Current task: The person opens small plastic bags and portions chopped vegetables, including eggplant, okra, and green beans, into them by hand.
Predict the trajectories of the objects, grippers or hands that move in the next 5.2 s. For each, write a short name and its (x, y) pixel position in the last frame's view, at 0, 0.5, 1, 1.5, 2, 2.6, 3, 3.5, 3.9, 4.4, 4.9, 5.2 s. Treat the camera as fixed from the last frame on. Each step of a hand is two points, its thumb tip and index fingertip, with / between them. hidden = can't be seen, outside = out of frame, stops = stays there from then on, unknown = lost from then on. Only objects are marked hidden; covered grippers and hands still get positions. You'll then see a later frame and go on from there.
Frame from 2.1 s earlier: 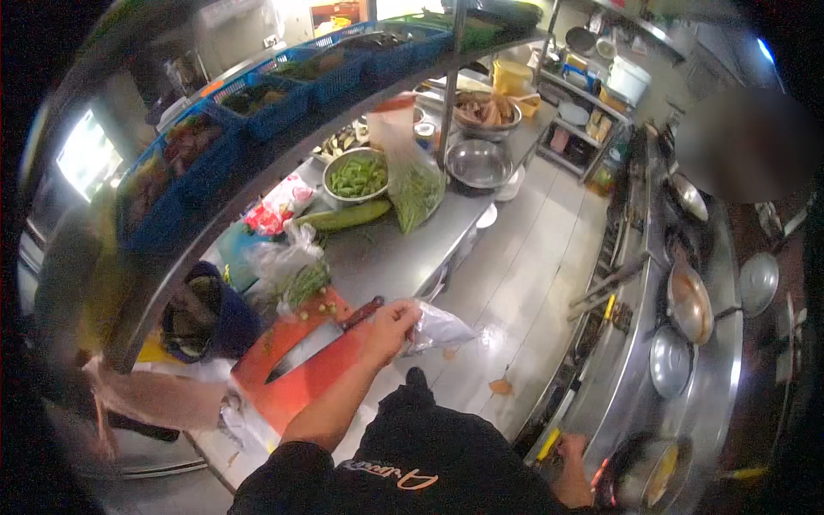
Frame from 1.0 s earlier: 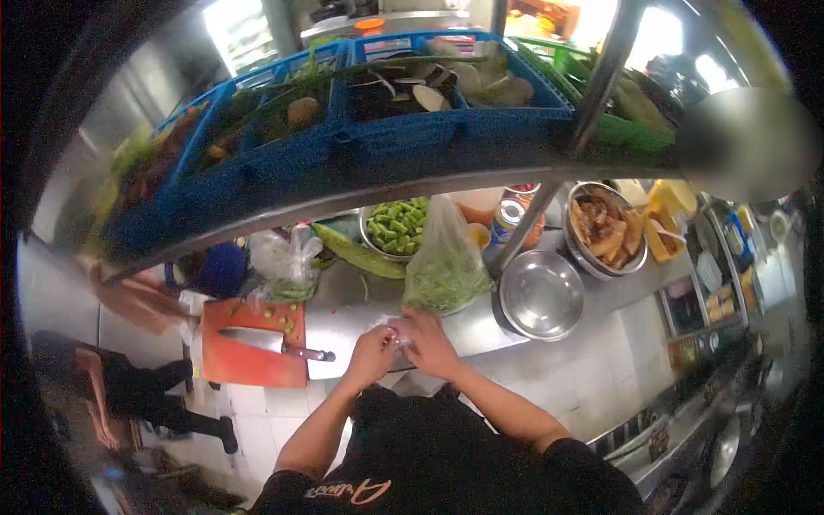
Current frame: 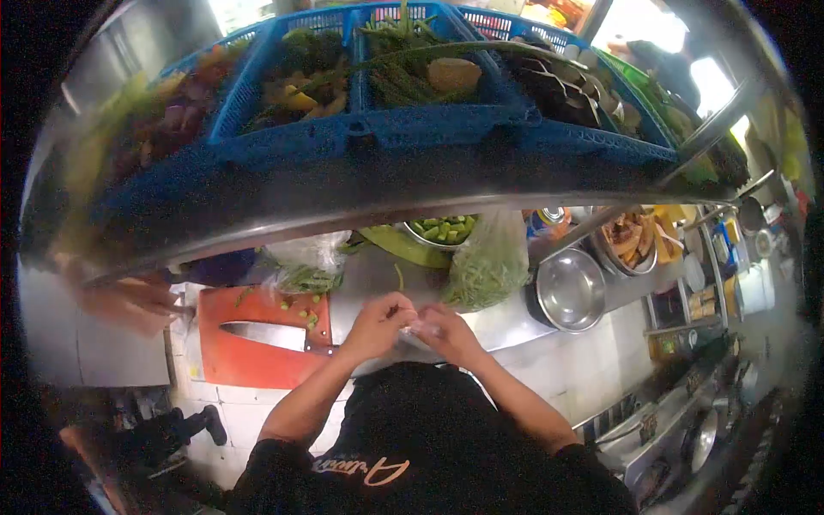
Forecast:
pack of small plastic bags with red print: (411, 337) (417, 339) (422, 359) (433, 347) (581, 279) (573, 277) stops
small clear plastic bag: hidden (378, 294) (410, 308) (465, 288) hidden hidden hidden (373, 353) (390, 360) (405, 351) (444, 351) (428, 330)
metal tray of sliced eggplant: hidden hidden hidden hidden hidden hidden hidden (315, 255) (375, 289) (388, 305) (397, 314) (379, 300)
left hand: (412, 312)/(412, 313) (357, 264)/(356, 261) (439, 331)/(436, 316) (368, 218)/(393, 220) (396, 153)/(396, 155) (407, 144)/(405, 146) (379, 143)/(377, 145) (317, 308)/(322, 307) (394, 338)/(404, 338) (429, 348)/(425, 343) (454, 354)/(452, 352) (444, 326)/(432, 317)
right hand: (420, 329)/(420, 319) (428, 349)/(427, 336) (441, 356)/(438, 337) (467, 354)/(465, 349) (589, 318)/(592, 307) (546, 351)/(553, 341) (529, 349)/(532, 339) (498, 341)/(491, 325) (452, 367)/(443, 351) (524, 333)/(515, 326) (633, 260)/(621, 260) (621, 279)/(618, 276)

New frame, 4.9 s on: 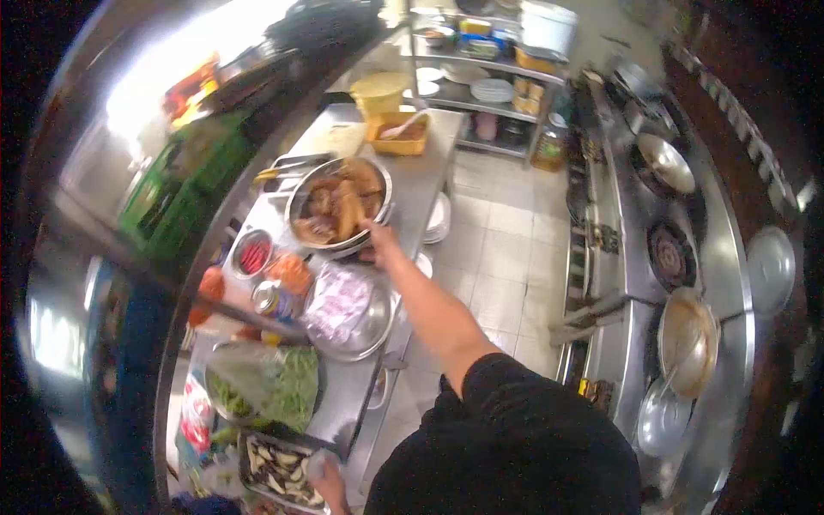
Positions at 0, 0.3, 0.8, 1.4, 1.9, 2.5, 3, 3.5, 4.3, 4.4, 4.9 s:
small clear plastic bag: (321, 465) (313, 453) (326, 422) (412, 444) (512, 475) (395, 486) (289, 478) outside outside outside outside
small clear plastic bag: hidden hidden hidden hidden hidden hidden hidden (273, 428) (247, 451) stops
steel bowl of cooked pork belly: (339, 203) (357, 207) (523, 318) (628, 494) (651, 483) (651, 483) hidden hidden hidden hidden hidden
left hand: (327, 460)/(329, 457) (317, 441)/(308, 441) (333, 414)/(323, 405) (425, 447)/(417, 438) (529, 482)/(520, 475) (357, 490)/(359, 484) (271, 485)/(279, 482) outside outside outside outside
right hand: (361, 219)/(366, 222) (381, 236)/(380, 235) (519, 361)/(523, 348) (591, 503)/(596, 495) (569, 498)/(557, 489) (425, 457)/(420, 456) (277, 446)/(268, 448) (249, 376)/(238, 378) outside outside (270, 505)/(270, 498)

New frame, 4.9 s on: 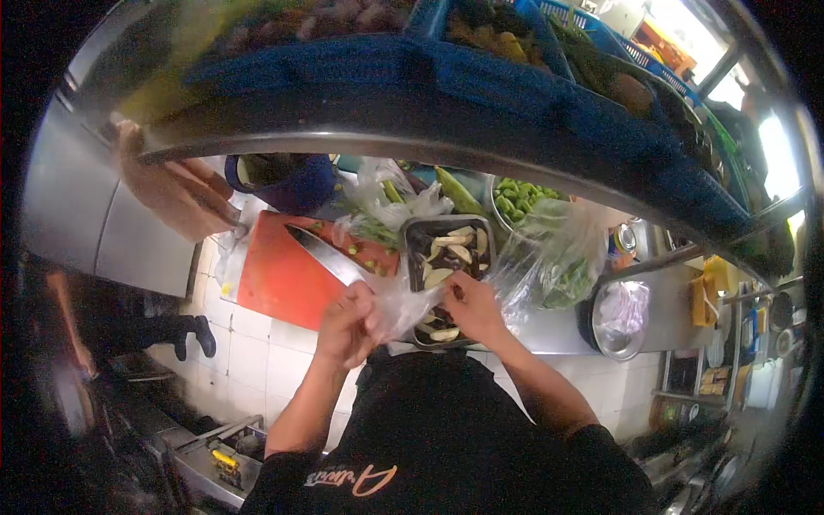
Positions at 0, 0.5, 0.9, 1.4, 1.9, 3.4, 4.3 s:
small clear plastic bag: (402, 306) (365, 274) (382, 258) (422, 249) (443, 249) stops
small clear plastic bag: (534, 268) (534, 268) (534, 268) (534, 268) (534, 268) (534, 268) (510, 229)
left hand: (359, 303)/(365, 304) (348, 280)/(353, 286) (374, 258)/(373, 260) (441, 267)/(443, 268) (460, 299)/(458, 273) (413, 261)/(417, 227) (423, 258)/(422, 219)
right hand: (442, 294)/(446, 290) (431, 288)/(433, 237) (444, 263)/(438, 240) (450, 314)/(437, 277) (458, 301)/(452, 284) (449, 282)/(448, 267) (493, 273)/(486, 255)

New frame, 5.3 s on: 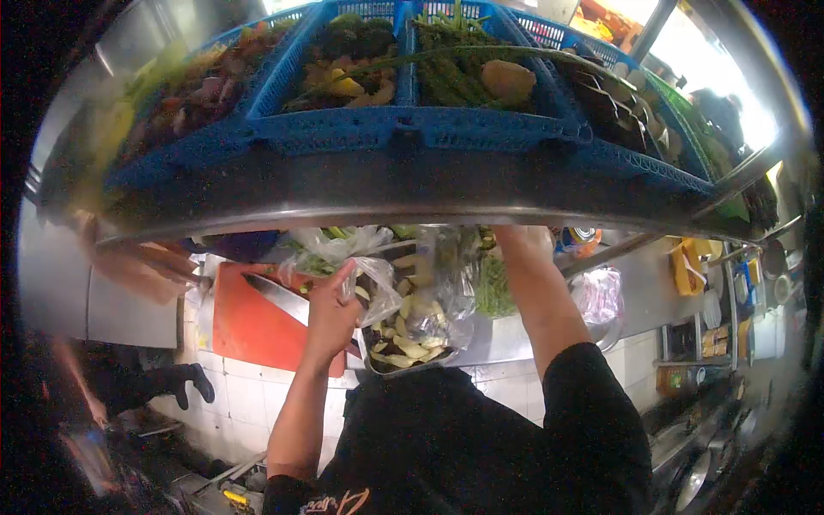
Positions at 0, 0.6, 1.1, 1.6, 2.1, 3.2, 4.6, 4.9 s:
small clear plastic bag: (371, 290) (379, 282) (384, 285) (383, 293) (382, 292) (387, 299) (368, 286) (371, 286)
large plastic bag of green beans: (494, 281) (494, 281) (494, 281) (512, 279) (512, 282) (503, 282) (521, 274) (521, 274)
left hand: (354, 302)/(353, 263) (375, 299)/(378, 256) (373, 301)/(374, 261) (363, 301)/(366, 262) (358, 294)/(361, 251) (364, 318)/(367, 284) (363, 297)/(366, 261) (357, 292)/(362, 259)
right hand: (476, 194)/(479, 188) (388, 311)/(386, 287) (387, 302)/(386, 280) (531, 237)/(532, 217) (550, 266)/(557, 265) (518, 266)/(517, 260) (390, 307)/(386, 286) (392, 305)/(378, 287)

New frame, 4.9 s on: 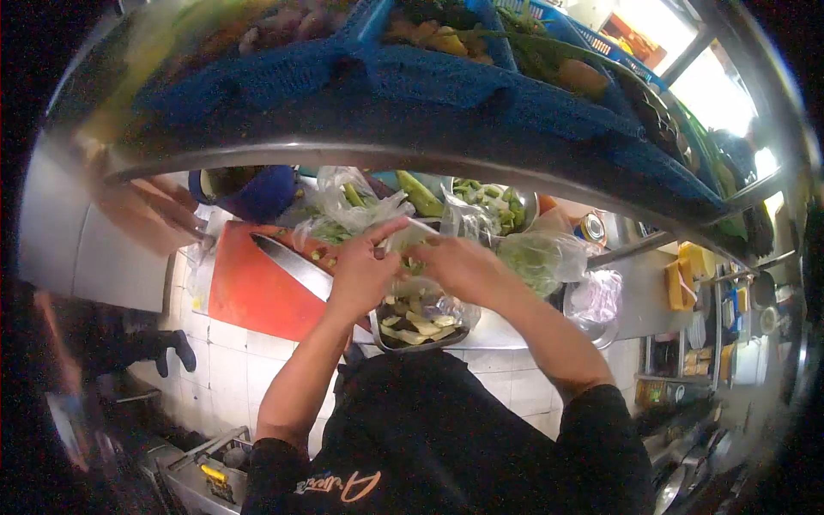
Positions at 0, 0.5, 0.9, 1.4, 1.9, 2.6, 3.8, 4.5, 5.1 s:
small clear plastic bag: (406, 252) (396, 266) (418, 290) (460, 365) (453, 396) (452, 335) (436, 329) (445, 316) (442, 320)
left hand: (392, 256)/(399, 224) (381, 263)/(351, 210) (437, 271)/(437, 273) (453, 328)/(454, 332) (456, 368)/(455, 374) (454, 372)/(454, 361) (474, 365)/(463, 359) (413, 296)/(398, 283) (394, 296)/(417, 285)
right hand: (425, 274)/(411, 254) (389, 243)/(397, 236) (384, 230)/(392, 216) (468, 310)/(447, 284) (486, 359)/(489, 349) (469, 375)/(463, 349) (463, 370)/(452, 348) (452, 326)/(448, 303) (449, 329)/(431, 310)

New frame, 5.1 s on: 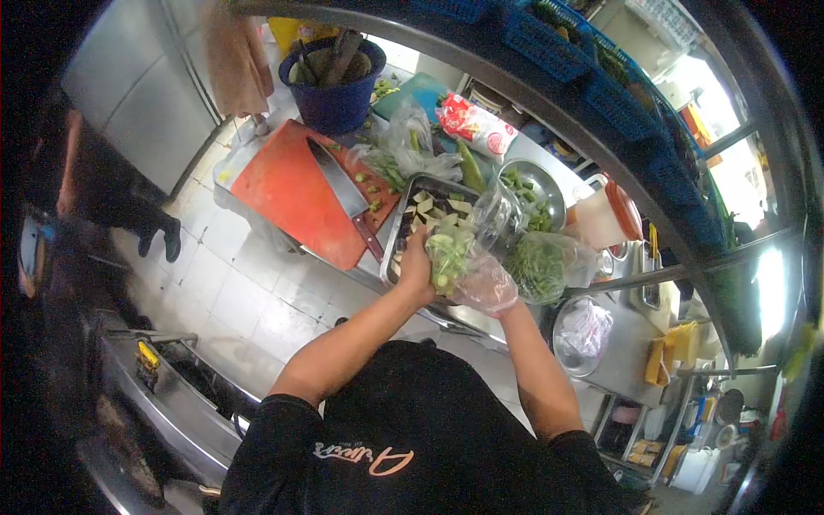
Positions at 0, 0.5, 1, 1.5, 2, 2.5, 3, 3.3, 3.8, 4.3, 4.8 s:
small clear plastic bag: (458, 264) (458, 250) (456, 242) (450, 206) (463, 260) (509, 330) (563, 346) (545, 336) (552, 315) (606, 377) (647, 349)
left hand: (426, 225)/(447, 228) (420, 237)/(445, 238) (453, 275)/(423, 219) (446, 195)/(454, 187) (479, 294)/(474, 271) (501, 318)/(499, 310) (596, 314)/(594, 319) (524, 324)/(533, 312) (545, 321)/(550, 317) (603, 400)/(613, 376) (659, 369)/(671, 346)
right hand: (466, 269)/(453, 250) (470, 253)/(462, 238) (482, 233)/(478, 213) (472, 235)/(474, 213) (472, 222)/(460, 222) (545, 323)/(541, 318) (571, 303)/(577, 293) (580, 333)/(585, 323) (525, 349)/(517, 337) (609, 382)/(611, 368) (644, 346)/(645, 339)

